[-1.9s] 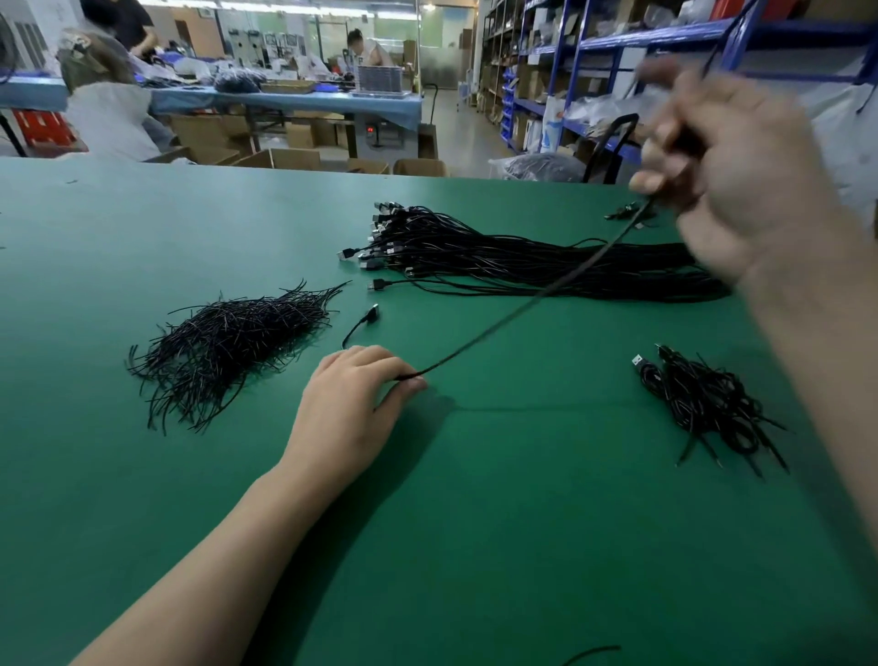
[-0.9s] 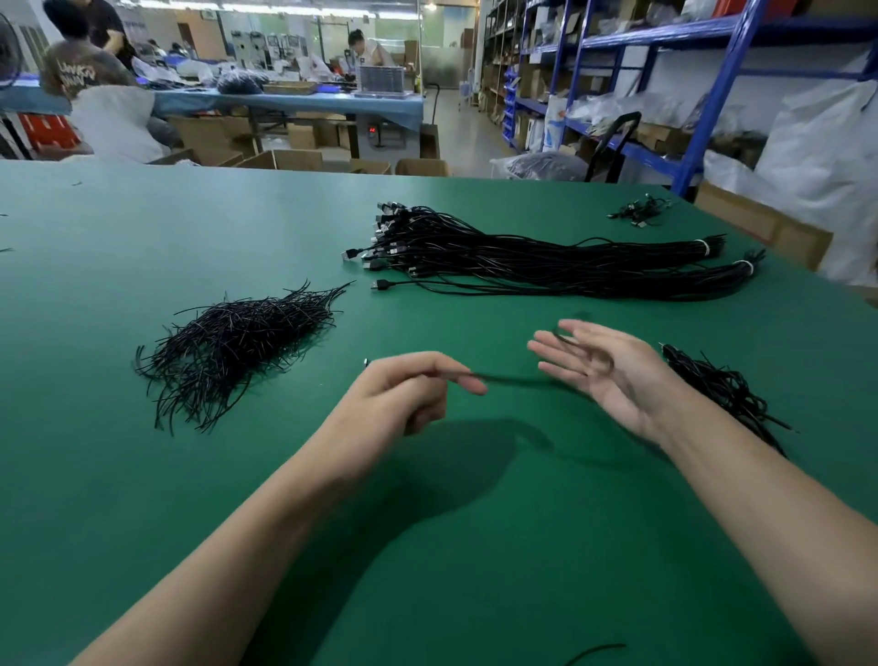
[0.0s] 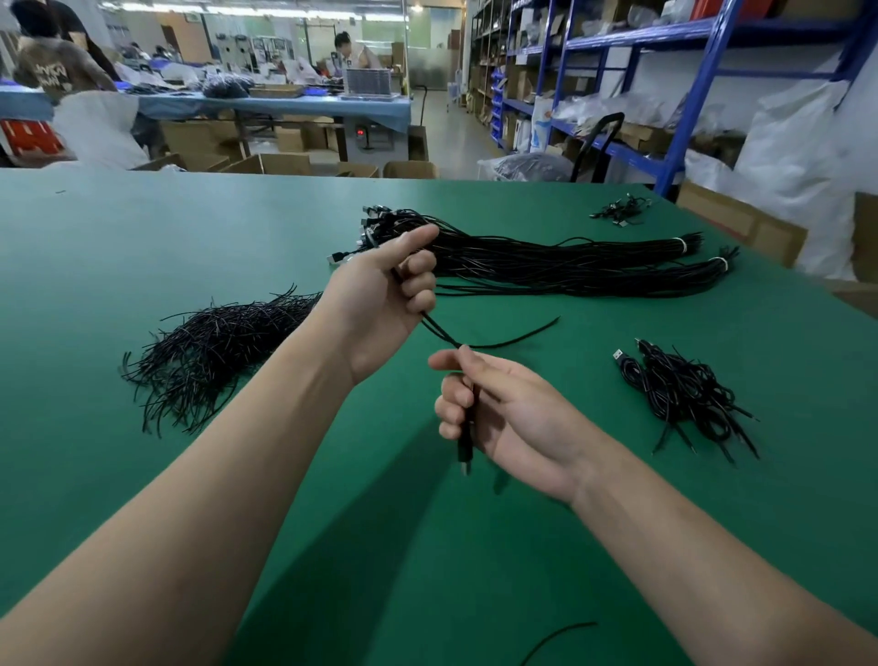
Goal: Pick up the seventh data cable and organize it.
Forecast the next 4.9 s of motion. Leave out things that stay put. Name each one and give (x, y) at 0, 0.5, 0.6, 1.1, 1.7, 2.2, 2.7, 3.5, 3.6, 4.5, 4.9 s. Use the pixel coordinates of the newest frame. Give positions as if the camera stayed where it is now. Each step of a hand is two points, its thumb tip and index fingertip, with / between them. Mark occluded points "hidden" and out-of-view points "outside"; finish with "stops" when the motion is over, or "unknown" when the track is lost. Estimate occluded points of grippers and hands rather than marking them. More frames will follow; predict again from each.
black USB data cable: (432, 325) (431, 331) (435, 318) (474, 375) (471, 342) (504, 361) (482, 357) (489, 354) (480, 353) (493, 423) (470, 401)
left hand: (418, 243)/(440, 238) (416, 265)/(433, 318) (391, 263)/(402, 337) (461, 364)/(473, 344) (467, 336)/(458, 342) (472, 322)/(499, 341) (471, 361)/(463, 368) (488, 392)/(488, 417) (482, 383)/(478, 390) (478, 415)/(481, 405) (470, 403)/(468, 400)
right hand: (450, 351)/(424, 367) (468, 397)/(432, 386) (487, 382)/(449, 367) (458, 349)/(440, 370) (472, 311)/(469, 350) (496, 263)/(475, 285) (476, 319)/(473, 357) (471, 301)/(460, 335) (467, 329)/(470, 364) (473, 420)/(498, 467) (468, 406)/(472, 431)

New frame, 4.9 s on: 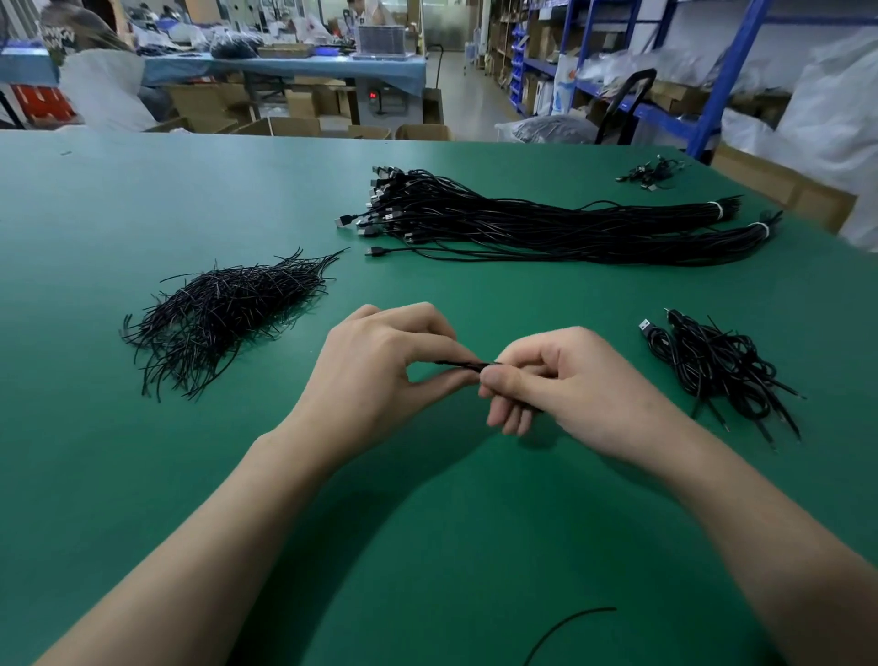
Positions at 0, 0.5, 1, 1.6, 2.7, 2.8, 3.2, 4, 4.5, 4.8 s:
black USB data cable: (483, 368) (489, 383) (497, 379) (488, 378) (499, 396) (504, 374) (515, 342) (505, 373) stops
left hand: (484, 370)/(481, 367) (471, 362)/(469, 360) (474, 361)/(473, 359) (494, 382)/(483, 398) (486, 390)/(463, 412) (482, 368)/(463, 394) (495, 337)/(494, 383) (490, 333)/(510, 312) (483, 321)/(497, 308) (476, 319)/(491, 317)
right hand: (481, 374)/(485, 401) (493, 365)/(468, 393) (482, 387)/(494, 424) (500, 385)/(505, 389) (486, 408)/(498, 413) (495, 386)/(492, 379) (509, 342)/(480, 335) (495, 363)/(481, 389) (485, 363)/(488, 397) (485, 370)/(486, 405)

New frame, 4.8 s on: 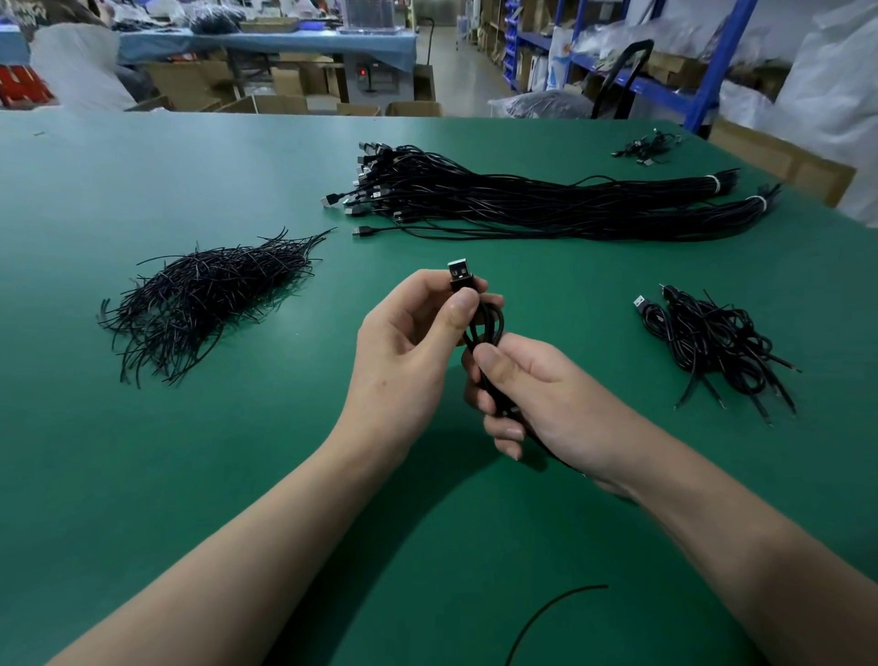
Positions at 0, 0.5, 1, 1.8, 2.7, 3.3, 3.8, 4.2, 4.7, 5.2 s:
black USB data cable: (488, 349) (485, 354) (488, 366) (499, 349) (475, 347) (492, 364) (522, 334) (521, 332) (538, 325) (546, 321)
black twist tie: (546, 606) (546, 606) (546, 606) (546, 606) (546, 606) (546, 606) (546, 606) (553, 512) (481, 451) (492, 456)
left hand: (463, 296)/(479, 293) (471, 301)/(488, 295) (480, 294)/(493, 338) (490, 315)/(521, 334) (471, 300)/(502, 325) (485, 316)/(481, 345) (596, 567)/(584, 531) (560, 499)/(547, 494) (485, 421)/(476, 419) (485, 439)/(472, 438)
right hand: (474, 349)/(475, 384) (473, 351)/(481, 394) (485, 347)/(474, 387) (496, 334)/(503, 378) (472, 343)/(483, 382) (489, 356)/(487, 404) (523, 337)/(523, 375) (523, 337)/(523, 374) (540, 326)/(541, 368) (548, 321)/(545, 363)

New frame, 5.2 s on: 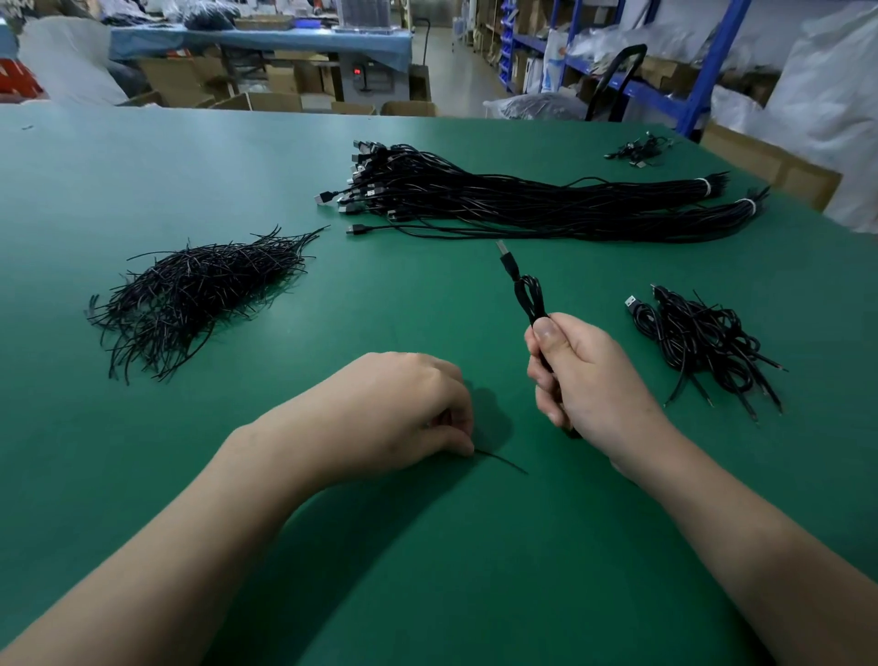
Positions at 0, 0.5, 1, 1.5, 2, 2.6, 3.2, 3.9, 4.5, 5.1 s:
black USB data cable: (538, 320) (497, 333) (496, 343) (500, 331) (493, 336) (487, 349) (476, 351) (480, 361) (484, 371) (485, 373)
black twist tie: (483, 453) (484, 360) (491, 356) (492, 343) (504, 339) (505, 356) (486, 338) (494, 346) (499, 358) (493, 368)
left hand: (477, 436)/(464, 435) (481, 354)/(480, 348) (483, 354)/(495, 352) (481, 346)/(494, 328) (486, 353)/(493, 336) (488, 362)/(489, 359) (472, 337)/(479, 343) (476, 350)/(490, 358) (480, 360)/(494, 369) (479, 366)/(498, 359)
right hand: (540, 320)/(537, 361) (495, 339)/(507, 381) (492, 348)/(504, 388) (498, 334)/(495, 372) (491, 344)/(480, 379) (483, 367)/(454, 382) (482, 355)/(459, 384) (493, 354)/(494, 354) (501, 366)/(502, 365) (496, 370)/(499, 369)

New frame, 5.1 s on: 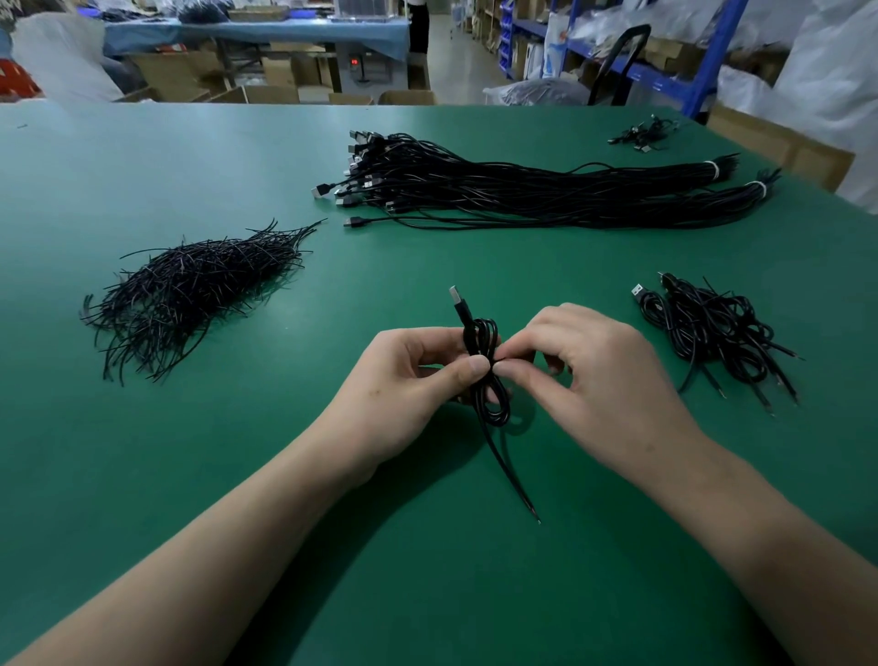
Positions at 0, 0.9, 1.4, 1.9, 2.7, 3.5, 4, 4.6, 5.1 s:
black USB data cable: (486, 368) (486, 364) (482, 366) (489, 377) (496, 363) (484, 343) (488, 342) (489, 354) (478, 353)
black twist tie: (494, 363) (500, 360) (497, 358) (494, 370) (500, 351) (494, 342) (495, 351) (505, 346) (492, 362)
left hand: (480, 361)/(499, 353) (480, 361)/(501, 337) (478, 361)/(498, 338) (479, 370)/(497, 351) (481, 364)/(488, 341) (471, 332)/(482, 312) (479, 352)/(468, 358) (480, 363)/(505, 333) (483, 350)/(466, 373)
right hand: (497, 364)/(500, 363) (503, 368)/(502, 382) (500, 363)/(503, 367) (496, 368)/(506, 373) (498, 354)/(496, 367) (504, 344)/(506, 358) (495, 354)/(494, 367) (503, 353)/(506, 372) (487, 373)/(495, 380)

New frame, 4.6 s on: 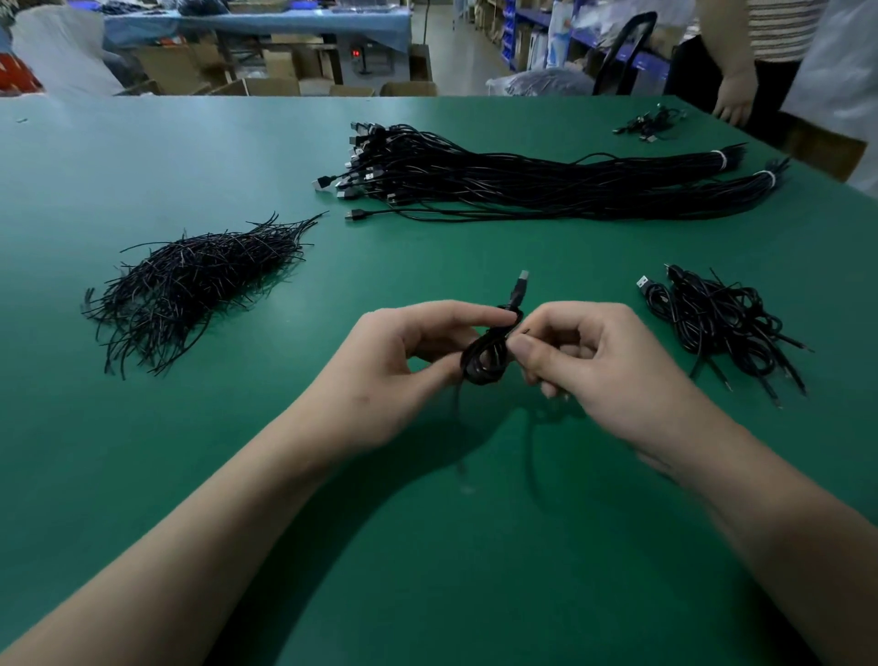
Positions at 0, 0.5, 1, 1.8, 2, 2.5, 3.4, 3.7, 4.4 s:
black USB data cable: (492, 346) (482, 344) (480, 337) (478, 341) (478, 336) (494, 339) (497, 332) (484, 336) (475, 357)
black twist tie: (509, 338) (495, 354) (494, 349) (492, 350) (492, 344) (506, 339) (512, 330) (500, 343) (485, 365)
left hand: (483, 355)/(509, 324) (486, 342)/(469, 366) (482, 329)/(460, 366) (488, 339)/(465, 361) (486, 324)/(469, 358) (486, 361)/(506, 314) (464, 332)/(503, 295) (483, 342)/(492, 329) (484, 329)/(469, 384)
right hand: (507, 345)/(510, 363) (491, 365)/(499, 372) (488, 366)/(489, 377) (490, 360)/(490, 371) (490, 356)/(501, 367) (508, 341)/(517, 358) (513, 340)/(524, 356) (501, 353)/(506, 365) (486, 364)/(511, 380)

